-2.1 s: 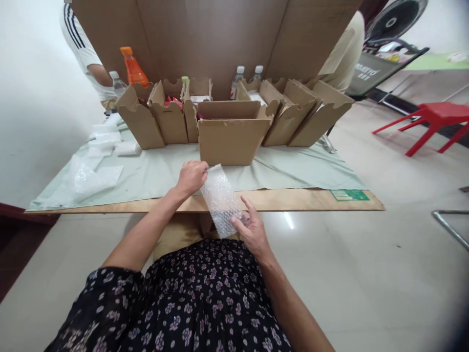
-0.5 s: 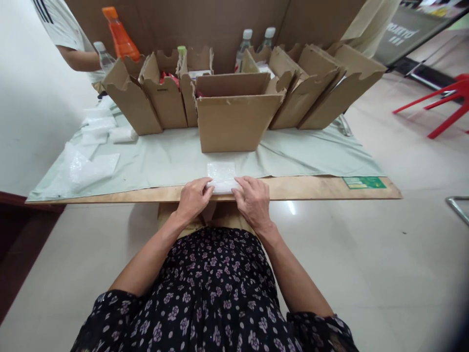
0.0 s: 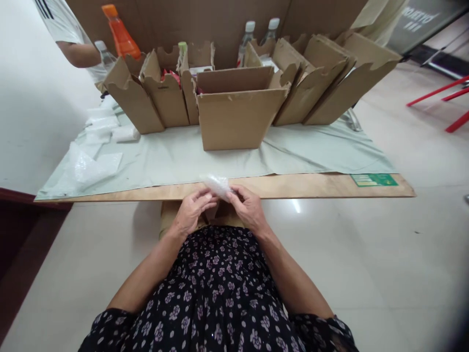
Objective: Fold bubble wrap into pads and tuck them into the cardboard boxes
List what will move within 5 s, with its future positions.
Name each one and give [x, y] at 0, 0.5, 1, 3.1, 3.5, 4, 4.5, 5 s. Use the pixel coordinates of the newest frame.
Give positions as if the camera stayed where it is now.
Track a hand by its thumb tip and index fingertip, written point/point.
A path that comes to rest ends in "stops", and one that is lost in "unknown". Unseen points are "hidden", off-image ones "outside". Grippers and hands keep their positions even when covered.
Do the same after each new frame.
small bubble wrap sheet: [218, 187] [219, 205] [249, 162] [228, 87] [227, 97] [197, 102] [218, 123] [221, 114]
cardboard box with red-and-white packets: [234, 110] [234, 110] [234, 110] [234, 110] [235, 111] [207, 116] [227, 131] [228, 117]
left hand: [212, 194]/[212, 190] [224, 200]/[225, 193] [220, 144]/[218, 122] [200, 127]/[190, 100] [217, 132]/[206, 116] [190, 148]/[176, 134] unknown
right hand: [226, 193]/[221, 190] [230, 194]/[226, 185] [261, 162]/[263, 165] [279, 74]/[286, 84] [252, 127]/[256, 122] [229, 130]/[233, 122] [266, 97]/[257, 99] [261, 88]/[254, 86]

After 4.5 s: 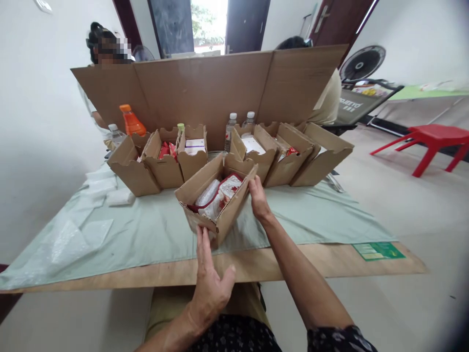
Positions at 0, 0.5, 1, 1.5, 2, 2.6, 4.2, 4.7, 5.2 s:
small bubble wrap sheet: [208, 194] [210, 188] [216, 178] [215, 158] [215, 153] hidden hidden hidden hidden
cardboard box with red-and-white packets: [217, 200] [217, 191] [223, 183] [224, 165] [221, 141] stops
cardboard box with white-and-purple cartons: [193, 152] [193, 152] [193, 152] [193, 152] [193, 152] [191, 154] hidden hidden [235, 191]
large bubble wrap sheet: [77, 241] [77, 241] [77, 241] [77, 241] [77, 241] [77, 241] [77, 241] [64, 241] [110, 249]
right hand: [250, 178]/[242, 172] [245, 167]/[238, 160] [247, 177]/[237, 180] [247, 181]/[241, 183] [246, 180]/[240, 183] [196, 159]/[194, 155] unknown

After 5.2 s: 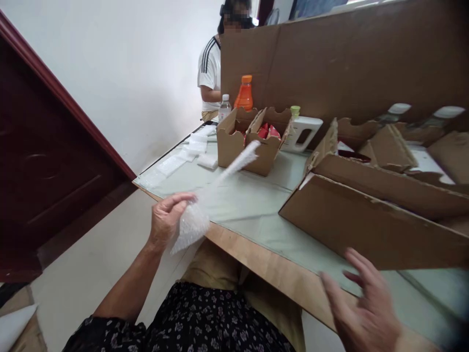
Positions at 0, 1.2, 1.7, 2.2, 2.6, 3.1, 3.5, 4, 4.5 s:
cardboard box with white-and-purple cartons: [377, 215] [377, 215] [377, 215] [380, 205] [367, 204] stops
large bubble wrap sheet: [202, 200] [271, 326] [276, 245] [276, 245] [276, 245] [271, 246] [270, 250] [315, 268] [292, 261]
left hand: [186, 203]/[192, 199] [232, 297]/[241, 297] [269, 218]/[273, 195] [300, 208]/[308, 188] [280, 218]/[287, 201] [257, 248]/[264, 243] [258, 249]/[265, 244] [259, 215]/[255, 215] [247, 206]/[250, 195]
right hand: [308, 267]/[342, 242] [355, 346]/[354, 341] [409, 287]/[423, 275] [396, 243]/[402, 233] [400, 269]/[397, 261] [352, 291]/[341, 292] [349, 300]/[356, 312] [430, 287]/[444, 302] [402, 276]/[409, 272]

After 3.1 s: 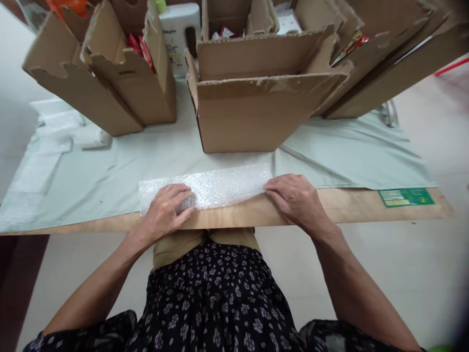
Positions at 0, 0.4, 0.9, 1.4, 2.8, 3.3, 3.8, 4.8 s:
large bubble wrap sheet: [207, 189] [208, 193] [236, 190] [227, 190] [219, 192] [222, 194] [219, 193] [233, 195]
left hand: [191, 204]/[196, 194] [193, 203]/[198, 194] [160, 178]/[162, 178] [163, 168]/[161, 153] [168, 219]/[180, 213] [163, 195]/[162, 199] [163, 193]/[155, 194] [227, 201]/[233, 193]
right hand: [267, 187]/[262, 192] [265, 197]/[271, 201] [304, 155]/[313, 161] [292, 153]/[296, 146] [283, 218]/[272, 217] [282, 184]/[283, 184] [270, 179]/[274, 176] unknown

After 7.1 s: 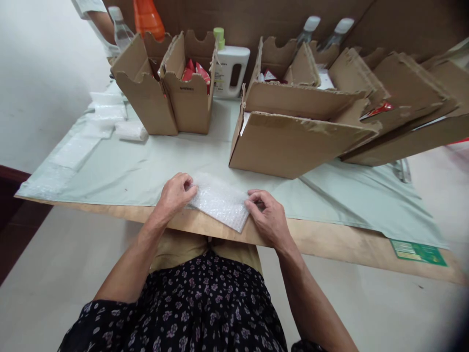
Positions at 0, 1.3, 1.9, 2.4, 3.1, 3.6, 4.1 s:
cardboard box with white-and-purple cartons: [293, 135] [293, 135] [293, 135] [293, 135] [293, 135] [293, 137] [288, 145]
large bubble wrap sheet: [221, 201] [233, 197] [313, 108] [307, 108] [308, 111] [303, 115] [298, 124]
left hand: [193, 187]/[190, 189] [199, 193]/[205, 195] [273, 96]/[270, 111] [266, 111]/[268, 114] [264, 77]/[266, 81] [271, 122]/[250, 94] [255, 147]/[240, 118]
right hand: [247, 199]/[249, 203] [269, 207]/[256, 199] [337, 118]/[328, 124] [328, 111]/[323, 112] [402, 91]/[382, 104] [336, 140]/[346, 117] [329, 154]/[334, 130]

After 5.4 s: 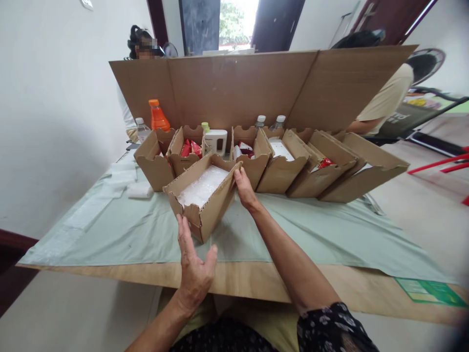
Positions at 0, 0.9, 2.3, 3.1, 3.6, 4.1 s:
cardboard box with white-and-purple cartons: [203, 197] [206, 190] [220, 159] stops
large bubble wrap sheet: [203, 187] [207, 182] [219, 148] stops
cardboard box with red snack bags: [187, 150] [187, 150] [187, 150] [187, 150] [184, 155] [178, 179]
left hand: [211, 243]/[182, 216] [219, 247]/[205, 219] [229, 197]/[221, 175] [201, 210]/[202, 198] [188, 200]/[185, 190] [158, 189]/[164, 190]

